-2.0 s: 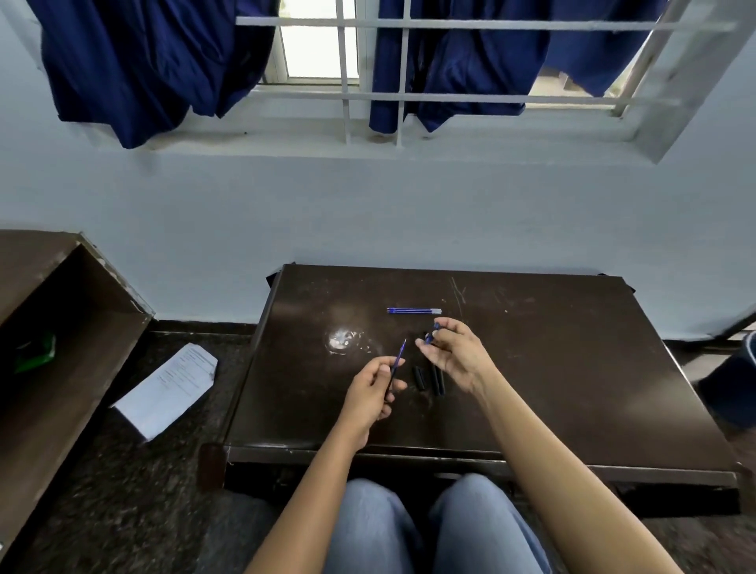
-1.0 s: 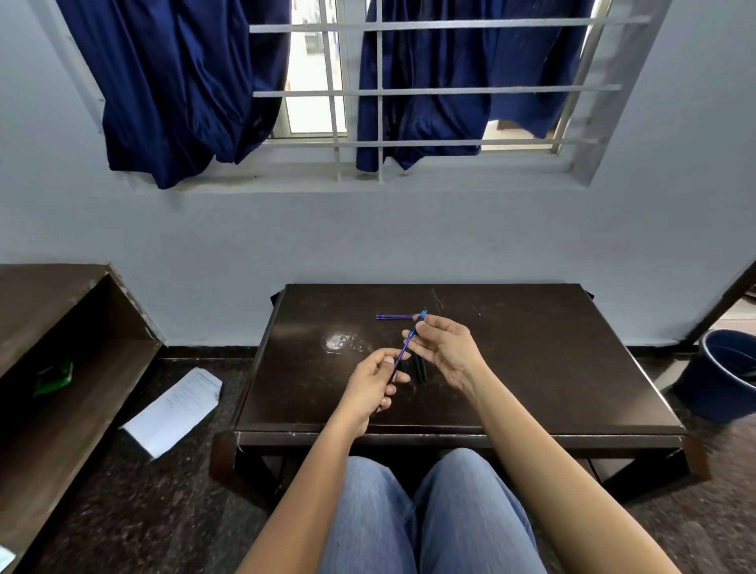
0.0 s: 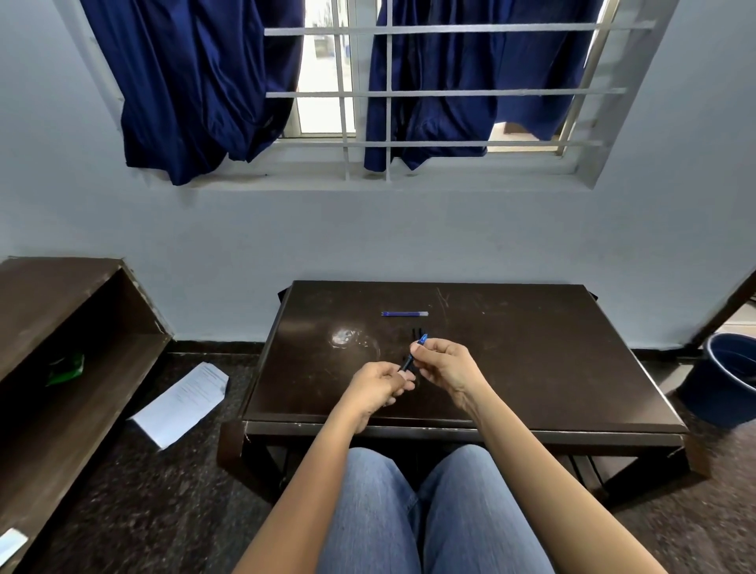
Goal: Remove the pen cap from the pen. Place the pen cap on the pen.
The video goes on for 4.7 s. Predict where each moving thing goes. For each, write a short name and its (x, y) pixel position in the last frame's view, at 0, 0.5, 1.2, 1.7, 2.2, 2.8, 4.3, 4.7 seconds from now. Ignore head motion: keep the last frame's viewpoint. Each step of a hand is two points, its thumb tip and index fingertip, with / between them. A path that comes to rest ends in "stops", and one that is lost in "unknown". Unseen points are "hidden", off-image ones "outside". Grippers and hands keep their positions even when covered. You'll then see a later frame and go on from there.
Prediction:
black pen with blue refill: (402, 370) (405, 374) (403, 384) (402, 384) (404, 375) (408, 366) (378, 359) (385, 355)
pen grip section with blue tip: (418, 346) (422, 347) (421, 352) (420, 351) (415, 345) (417, 336) (379, 344) (386, 339)
black pen cap: (406, 361) (406, 361) (406, 361) (406, 361) hidden hidden hidden (406, 332)
left hand: (403, 373)/(415, 377) (411, 372)/(409, 369) (413, 378)/(410, 373) (415, 376)/(406, 368) (408, 368)/(422, 371) (412, 356)/(421, 359) (378, 362)/(388, 363) (385, 358)/(396, 359)
right hand: (409, 347)/(410, 352) (411, 348)/(418, 355) (409, 354)/(413, 363) (408, 353)/(410, 364) (419, 347)/(404, 340) (415, 336)/(398, 327) (402, 373)/(405, 369) (409, 332)/(413, 324)

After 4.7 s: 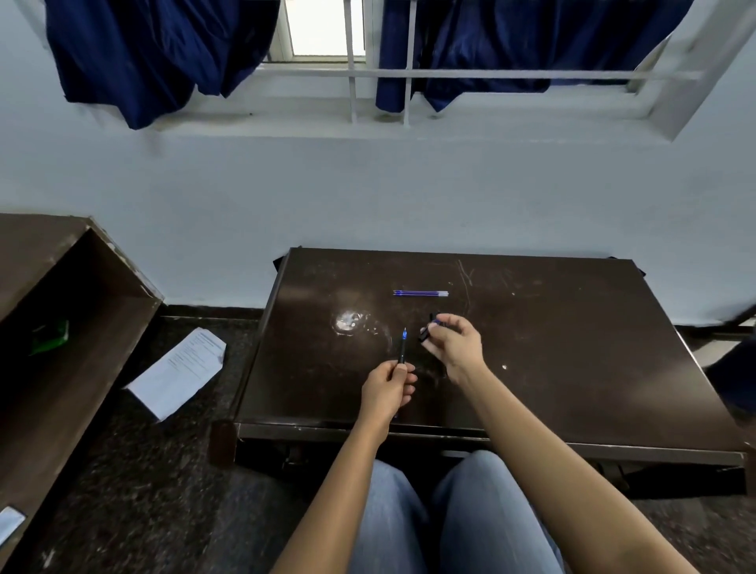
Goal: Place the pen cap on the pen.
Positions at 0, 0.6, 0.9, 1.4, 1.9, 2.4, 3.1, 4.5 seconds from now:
black pen with blue refill: (400, 361) (414, 352) (410, 353) (413, 390) (413, 341) (417, 338) (400, 339) (401, 341)
black pen cap: (426, 330) (419, 324) (416, 328) (415, 357) (414, 323) (417, 321) (400, 323) (400, 323)
pair of black capped pens: (444, 340) (444, 340) (444, 340) (444, 340) (444, 340) (440, 327) (412, 331) (411, 340)
left hand: (402, 365)/(414, 366) (417, 361)/(430, 362) (418, 358)/(428, 364) (414, 390)/(421, 386) (414, 344)/(409, 341) (419, 337)/(414, 335) (402, 338)/(397, 336) (418, 335)/(396, 318)
right hand: (430, 330)/(435, 319) (420, 323)/(417, 308) (419, 332)/(418, 315) (421, 363)/(413, 345) (453, 346)/(452, 335) (440, 344)/(441, 333) (413, 346)/(415, 333) (430, 295)/(423, 292)

